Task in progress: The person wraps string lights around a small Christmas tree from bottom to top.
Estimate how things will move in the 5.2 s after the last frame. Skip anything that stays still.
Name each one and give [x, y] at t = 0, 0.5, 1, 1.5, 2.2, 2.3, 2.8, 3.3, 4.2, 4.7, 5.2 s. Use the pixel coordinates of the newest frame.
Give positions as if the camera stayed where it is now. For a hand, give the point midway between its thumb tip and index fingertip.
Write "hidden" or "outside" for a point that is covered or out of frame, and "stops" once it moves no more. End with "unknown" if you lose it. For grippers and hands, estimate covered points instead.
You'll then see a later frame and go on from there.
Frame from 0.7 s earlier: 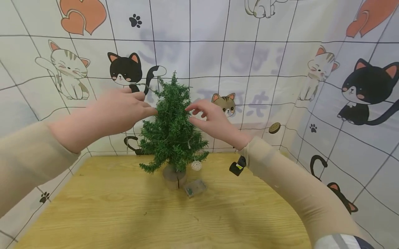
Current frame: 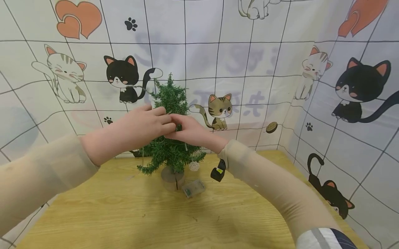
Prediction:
string lights with white woven balls: [175, 127] [160, 123] [171, 118] [184, 102] [193, 98] [194, 98] [197, 96] [191, 95] [184, 89] [183, 83] [181, 82]
left hand: [164, 129] [149, 116] [157, 105] [181, 89] [183, 62] [180, 62] [173, 63] [159, 69] [143, 78] [144, 76] [148, 84]
right hand: [166, 129] [168, 129] [168, 125] [178, 95] [198, 93] [199, 92] [195, 93] [190, 95] [188, 85] [189, 79] [187, 80]

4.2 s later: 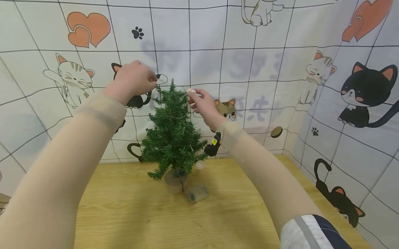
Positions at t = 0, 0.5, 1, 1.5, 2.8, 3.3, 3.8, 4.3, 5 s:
string lights with white woven balls: [188, 94] [188, 88] [185, 88] [179, 87] [167, 119] [166, 120] [168, 124] [167, 124] [167, 129]
left hand: [149, 83] [150, 82] [154, 89] [148, 88] [170, 126] [169, 127] [170, 129] [170, 130] [169, 133]
right hand: [193, 91] [193, 85] [192, 85] [186, 82] [212, 135] [193, 169] [179, 175] [178, 173] unknown

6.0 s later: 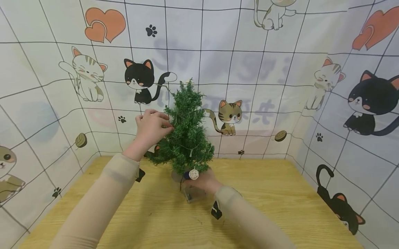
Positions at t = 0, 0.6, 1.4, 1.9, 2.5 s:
left hand: [175, 129] [174, 129] [173, 118] [175, 123] unknown
right hand: [188, 173] [192, 178] [195, 186] [196, 186] unknown

